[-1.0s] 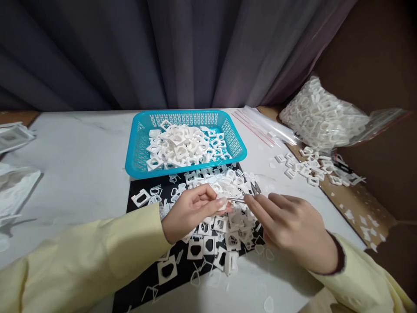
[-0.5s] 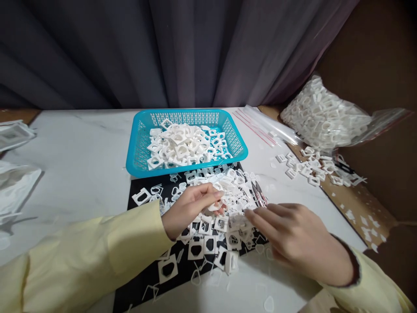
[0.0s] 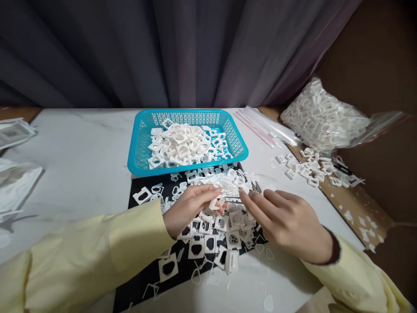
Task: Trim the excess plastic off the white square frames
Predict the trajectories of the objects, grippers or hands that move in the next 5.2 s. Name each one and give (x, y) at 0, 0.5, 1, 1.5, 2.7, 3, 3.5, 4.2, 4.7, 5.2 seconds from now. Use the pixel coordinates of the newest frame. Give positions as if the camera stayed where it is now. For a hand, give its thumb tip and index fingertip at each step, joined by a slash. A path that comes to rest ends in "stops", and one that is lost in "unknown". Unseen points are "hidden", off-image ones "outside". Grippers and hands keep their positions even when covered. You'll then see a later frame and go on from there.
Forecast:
white square plastic frame: (217, 203) (217, 205) (218, 202) (221, 202) (216, 210) (211, 211) (211, 209) (214, 204) (215, 204) (209, 193)
black-handled metal tweezers: (235, 199) (232, 199) (270, 202) (296, 204) hidden hidden (294, 216) stops
left hand: (224, 190)/(223, 202) (223, 191)/(221, 204) (222, 192)/(217, 207) (224, 198)/(222, 205) (224, 214)/(228, 211) (222, 217)/(217, 218) (221, 200)/(213, 209) (219, 194)/(217, 203) (219, 191)/(219, 206) (205, 182)/(210, 193)
right hand: (261, 207)/(243, 193) (257, 207)/(240, 195) (243, 237)/(237, 229) (313, 216)/(297, 202) (266, 208)/(260, 191) (260, 201)/(252, 182) (306, 177)/(304, 172) (248, 203)/(250, 199) (248, 189)/(247, 188) (268, 206)/(250, 175)

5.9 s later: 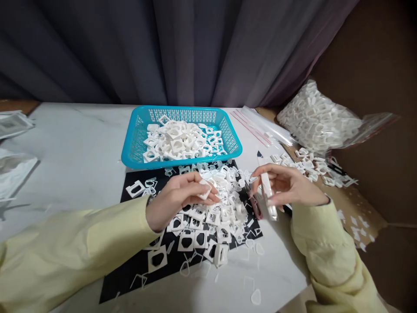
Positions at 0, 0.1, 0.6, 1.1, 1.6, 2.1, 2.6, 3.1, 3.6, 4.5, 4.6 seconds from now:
white square plastic frame: (206, 190) (207, 199) (207, 206) (208, 204) (212, 197) (207, 196) (203, 193) stops
craft knife with long white handle: (268, 195) (263, 194) (262, 173) (279, 174) (287, 191) (269, 183) (274, 204) (270, 220) (279, 183) (264, 231) (264, 231)
left hand: (211, 186)/(206, 191) (214, 194)/(213, 201) (216, 195)/(208, 208) (213, 195)/(214, 209) (216, 191)/(218, 206) (212, 187)/(210, 202) (210, 181)/(208, 200) (211, 181)/(208, 199) (213, 184)/(214, 197) stops
right hand: (265, 202)/(251, 177) (267, 213)/(253, 184) (250, 168)/(254, 188) (250, 181)/(251, 183) (241, 206)/(247, 205) (226, 198)/(238, 203) (225, 197)/(233, 206) (222, 199)/(225, 208) (228, 191)/(249, 202) (225, 207)/(222, 212) (225, 206)/(223, 212)

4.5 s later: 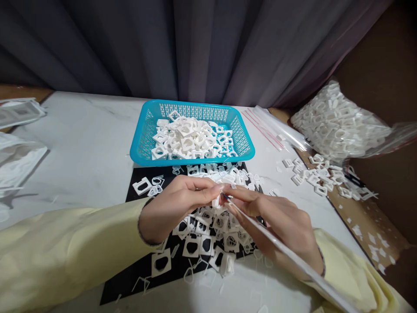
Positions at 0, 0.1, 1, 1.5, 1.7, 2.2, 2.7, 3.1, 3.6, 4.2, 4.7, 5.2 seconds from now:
white square plastic frame: (218, 200) (218, 200) (220, 204) (229, 183) (227, 181) (227, 188) (220, 179) (225, 183) (226, 188) stops
craft knife with long white handle: (290, 254) (290, 254) (287, 191) (323, 200) (317, 254) (323, 237) (296, 211) (322, 196) (300, 175) (301, 195) (297, 193) (293, 191)
left hand: (225, 190)/(224, 204) (225, 190)/(225, 204) (229, 186)/(234, 204) (232, 188)/(223, 194) (229, 187)/(228, 193) (222, 186)/(231, 185) (219, 177)/(226, 176) (222, 180)/(218, 184) (224, 182)/(224, 189) (223, 185)/(235, 187) (222, 184)/(237, 184) (222, 185)/(237, 182)
right hand: (241, 218)/(239, 225) (241, 217)/(240, 224) (242, 203)/(265, 210) (252, 198)/(269, 212) (254, 208)/(252, 214) (253, 202)/(266, 220) (240, 192)/(254, 204) (257, 179)/(260, 179) (258, 181)/(265, 191) (247, 188)/(262, 206) (246, 186)/(260, 203) (243, 183)/(248, 195)

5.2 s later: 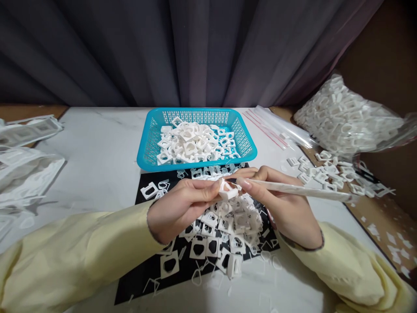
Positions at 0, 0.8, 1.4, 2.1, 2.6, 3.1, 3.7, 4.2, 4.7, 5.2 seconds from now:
white square plastic frame: (227, 189) (228, 189) (228, 193) (230, 201) (230, 202) (240, 195) (236, 213) (235, 204) (236, 214) (238, 218)
craft knife with long white handle: (293, 190) (295, 190) (302, 216) (333, 228) (320, 252) (341, 232) (345, 242) outside (286, 221) (290, 217)
pink-handled thread snips: (275, 214) (275, 214) (275, 214) (275, 214) (275, 214) (275, 214) (275, 214) (275, 214) (266, 208) (285, 194)
left hand: (224, 187)/(239, 183) (224, 186)/(239, 183) (226, 187)/(240, 190) (227, 194)/(238, 192) (228, 195)/(239, 195) (231, 206)/(243, 209) (229, 208)/(238, 213) (231, 204)/(237, 214) (232, 213)/(238, 222) (235, 217)/(237, 229)
right hand: (244, 184)/(249, 196) (244, 185)/(249, 195) (242, 194)/(247, 205) (252, 206)/(259, 219) (248, 210)/(246, 219) (264, 209)/(265, 219) (259, 221)/(259, 238) (401, 175)/(380, 152) (269, 210)/(273, 212) (298, 206)/(280, 200)

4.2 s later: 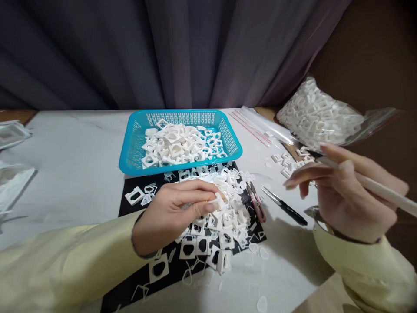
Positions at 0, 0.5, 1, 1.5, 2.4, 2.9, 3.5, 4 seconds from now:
white square plastic frame: (219, 202) (221, 211) (222, 215) (223, 221) (224, 226) (226, 228) (224, 226) (227, 220)
craft knife with long white handle: (368, 183) (270, 214) (273, 210) (338, 264) (283, 260) (282, 261) (289, 261) (284, 262)
pink-handled thread snips: (256, 203) (254, 205) (269, 190) (286, 217) (249, 229) stops
left hand: (215, 202)/(221, 211) (217, 211)/(222, 219) (219, 214)/(221, 226) (222, 221)/(226, 226) (230, 228)/(226, 245) (229, 233)/(237, 240) (226, 228)/(223, 246) (222, 229)/(227, 234)
right hand: (348, 165)/(331, 146) (254, 205)/(259, 207) (279, 199)/(264, 195) (293, 224)/(264, 211) (253, 242)/(255, 215) (255, 238)/(249, 215) (257, 238)/(256, 216) (257, 241)/(251, 218)

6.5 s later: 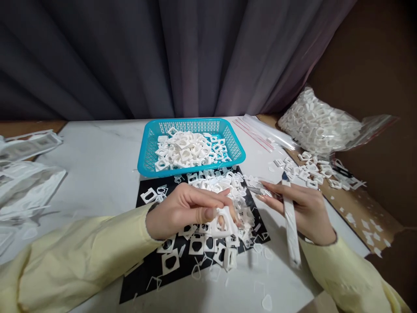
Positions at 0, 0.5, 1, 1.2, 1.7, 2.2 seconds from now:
white square plastic frame: (222, 223) (223, 221) (225, 219) (221, 215) (221, 206) (222, 204)
craft knife with long white handle: (291, 221) (314, 213) (343, 232) (335, 200) (308, 200) (301, 220)
left hand: (225, 219)/(235, 233) (223, 222)/(236, 225) (224, 219)/(236, 221) (221, 211)/(233, 210) (220, 198)/(228, 207) (222, 199)/(230, 207)
right hand: (263, 199)/(263, 186) (280, 190)/(268, 177) (272, 223)/(287, 213) (262, 214)/(272, 205) (241, 204)/(247, 211) (239, 205)/(243, 217)

